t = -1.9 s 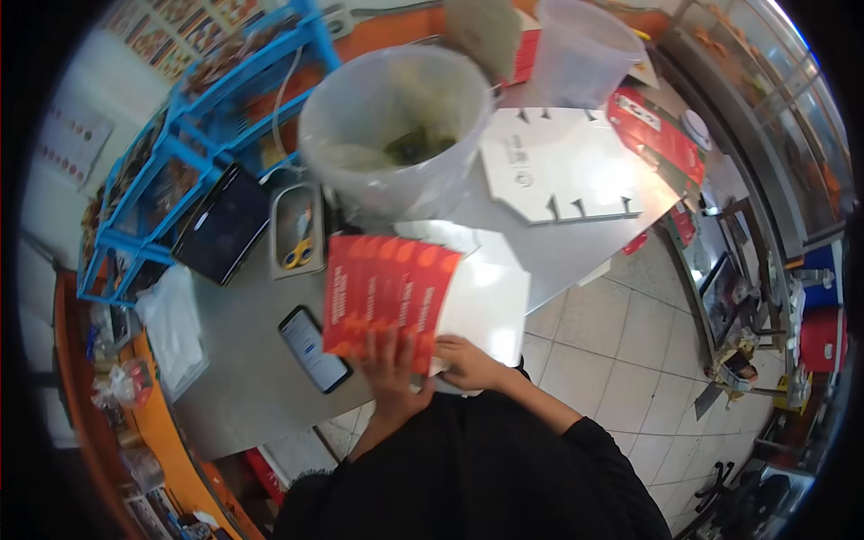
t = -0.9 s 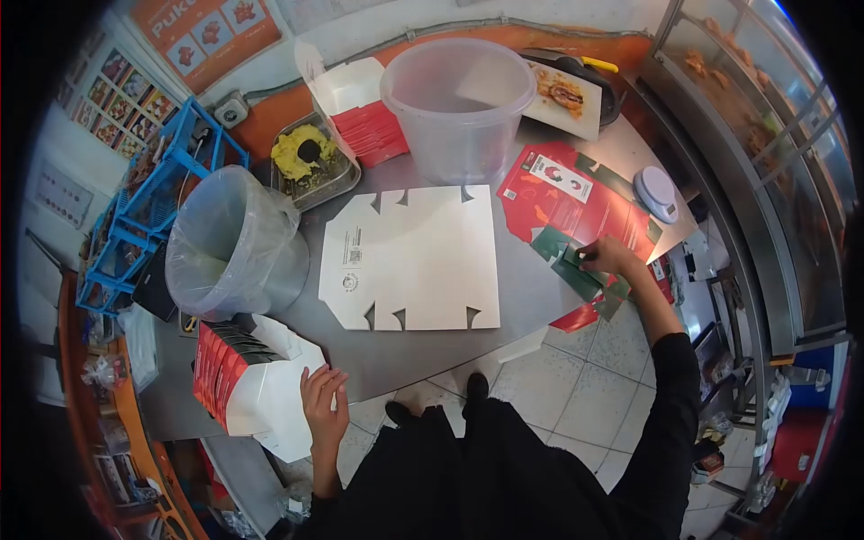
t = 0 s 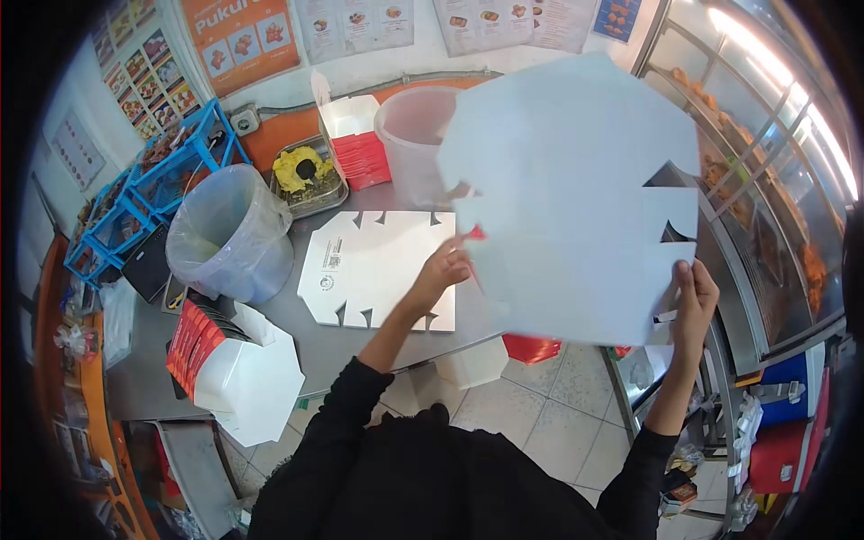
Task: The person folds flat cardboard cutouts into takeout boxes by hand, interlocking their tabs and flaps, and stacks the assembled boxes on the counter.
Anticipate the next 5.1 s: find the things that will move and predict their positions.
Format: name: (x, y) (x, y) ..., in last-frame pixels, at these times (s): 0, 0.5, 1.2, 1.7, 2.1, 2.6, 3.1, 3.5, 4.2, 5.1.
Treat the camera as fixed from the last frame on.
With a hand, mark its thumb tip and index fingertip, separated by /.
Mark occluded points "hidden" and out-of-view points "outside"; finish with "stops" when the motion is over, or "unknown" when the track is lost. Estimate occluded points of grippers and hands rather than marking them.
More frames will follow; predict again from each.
red and green cardboard box cutout: (574, 202) (359, 313) hidden hidden hidden hidden hidden hidden hidden hidden
left hand: (472, 276)/(468, 237) (320, 345)/(317, 330) outside outside unknown
right hand: (683, 264)/(672, 266) (498, 287)/(501, 246) outside unknown

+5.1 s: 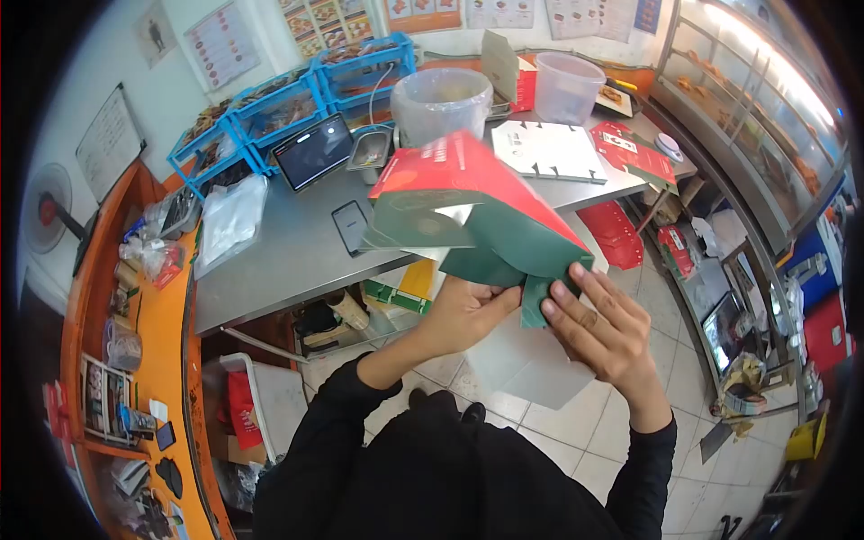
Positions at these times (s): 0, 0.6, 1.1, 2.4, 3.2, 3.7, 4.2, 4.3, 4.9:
red and green cardboard box cutout: (479, 223) (555, 169) (481, 118) (544, 221) (468, 201) (458, 202) (465, 206) stops
left hand: (517, 295)/(530, 271) (585, 253)/(589, 228) (545, 149)/(543, 131) (531, 205)/(511, 175) (446, 216)/(438, 190) (451, 214)/(433, 193) (489, 153)/(479, 150) (521, 152)/(518, 148) (593, 164)/(597, 158)
right hand: (557, 319)/(549, 304) (552, 212)/(556, 196) (534, 130)/(534, 122) (535, 182)/(529, 175) (470, 241)/(460, 223) (512, 209)/(507, 198) (635, 173)/(629, 161) stops

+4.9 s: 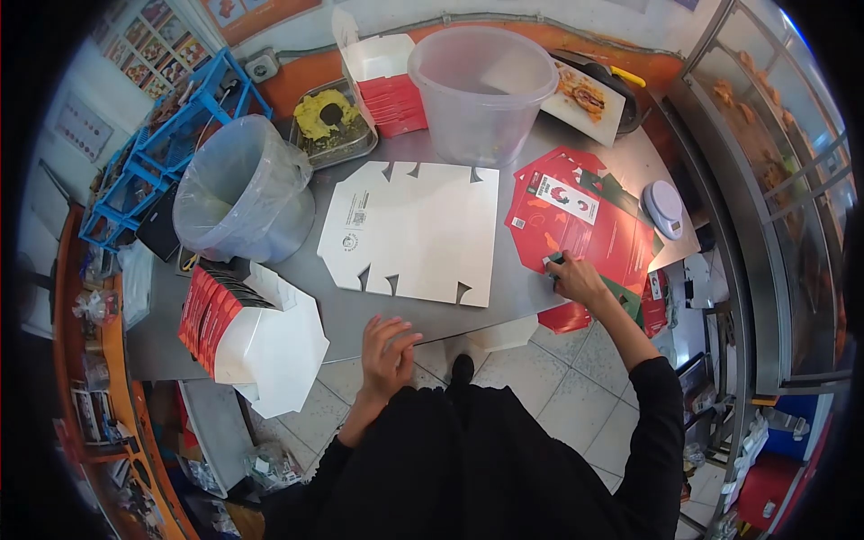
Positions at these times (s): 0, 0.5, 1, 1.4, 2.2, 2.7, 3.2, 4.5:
red and green cardboard box cutout: (578, 223) (580, 217) (655, 182) (536, 267) (391, 515) (396, 533) outside (247, 489)
left hand: (405, 342)/(413, 335) (416, 354)/(426, 348) (500, 290)/(472, 245) (473, 326)/(473, 302) (317, 532)/(364, 520) outside outside (302, 536)/(289, 535)
right hand: (560, 284)/(549, 265) (559, 271)/(549, 254) (736, 282)/(738, 268) (687, 289)/(729, 272) outside outside outside (214, 518)/(208, 476)

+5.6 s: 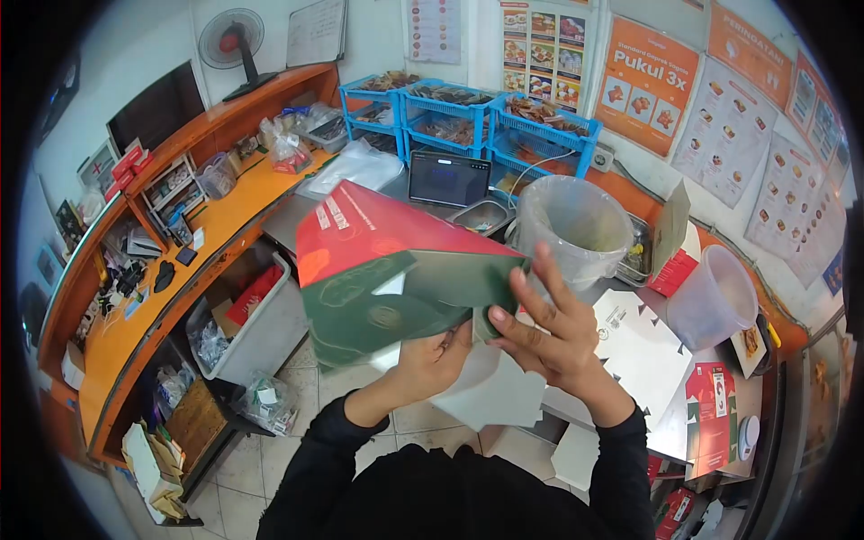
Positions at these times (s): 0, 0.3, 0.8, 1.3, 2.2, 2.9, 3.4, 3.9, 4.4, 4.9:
red and green cardboard box cutout: (412, 277) (421, 235) (398, 202) (346, 233) (504, 371) (509, 343) (498, 338) stops
left hand: (470, 331)/(481, 306) (467, 307)/(479, 281) (392, 306)/(404, 281) (347, 271)/(351, 260) (449, 348)/(470, 321) (459, 346)/(467, 324) (449, 336)/(460, 314) stops
right hand: (490, 341)/(486, 311) (468, 304)/(469, 271) (297, 264)/(296, 265) (322, 268)/(317, 267) (534, 346)/(536, 341) (467, 369)/(468, 363) (456, 356)/(456, 352) (461, 359)/(459, 354) (453, 353)/(453, 347) (439, 347)/(444, 335)

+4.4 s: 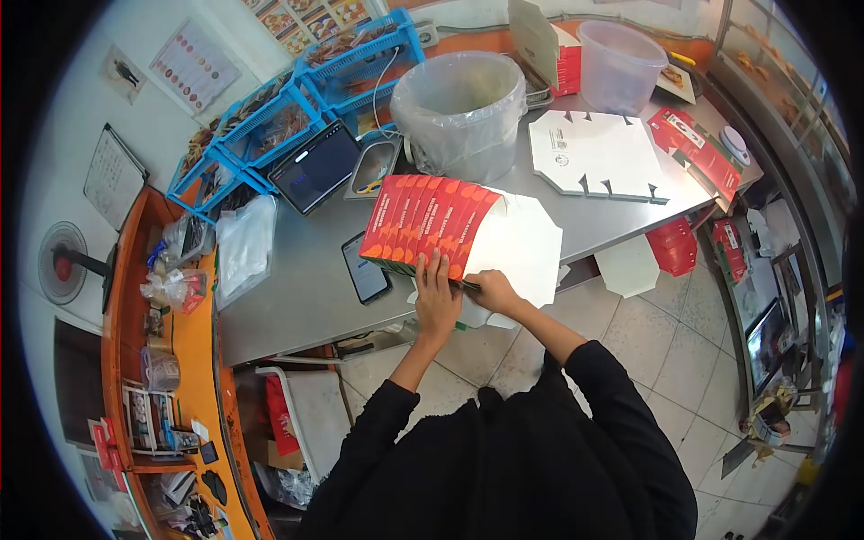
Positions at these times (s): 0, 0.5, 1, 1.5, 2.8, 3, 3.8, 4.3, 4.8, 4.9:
red and green cardboard box cutout: (694, 154) (694, 154) (694, 154) (706, 122) (745, 326) (699, 373) (713, 489) (583, 479) (399, 521) (422, 514)
left hand: (455, 287)/(445, 256) (454, 286)/(442, 254) (455, 278)/(437, 264) (589, 194)/(589, 187) (741, 396)/(746, 355) (741, 461)/(765, 427) (746, 536)/(758, 524) (697, 533)/(712, 520) (482, 537)/(473, 525) outside/(423, 529)
right hand: (470, 291)/(466, 286) (455, 298)/(448, 285) (700, 230)/(703, 209) (750, 142)/(751, 141) (779, 429)/(780, 436) unknown

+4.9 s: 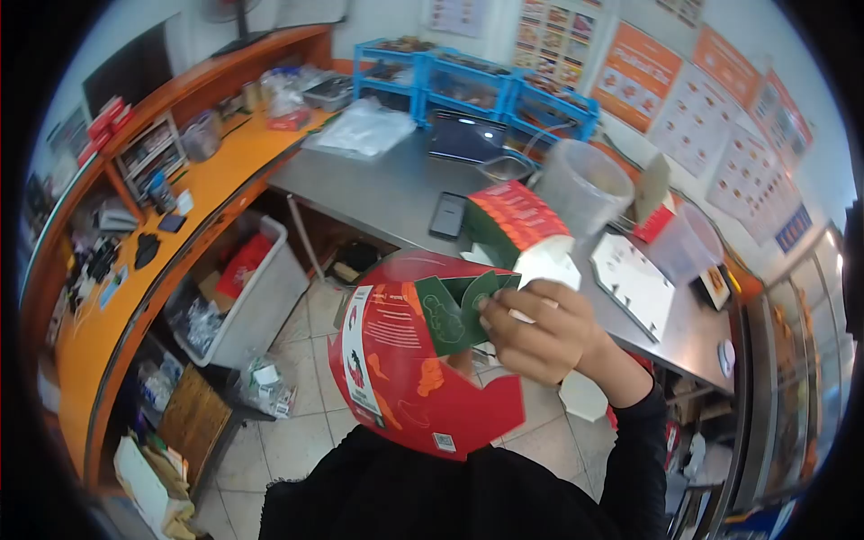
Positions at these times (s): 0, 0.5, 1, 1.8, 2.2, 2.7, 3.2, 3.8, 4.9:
red and green cardboard box cutout: (419, 351) (289, 289) (279, 231) (235, 141) (202, 202) (194, 198) (190, 173) (209, 182) (263, 186)
left hand: (465, 342)/(464, 323) (361, 244)/(347, 227) (329, 180)/(310, 167) (242, 155)/(242, 151) (180, 173)/(190, 163) (171, 174)/(183, 160) (184, 181)/(185, 170) (211, 177)/(212, 164) (273, 193)/(277, 174)
right hand: (494, 328)/(506, 331) (341, 248)/(340, 238) (324, 169)/(290, 145) (270, 178)/(257, 166) (211, 199)/(201, 171) (199, 214)/(177, 168) (194, 181)/(184, 165) (206, 169)/(196, 155) (264, 165)/(265, 123)

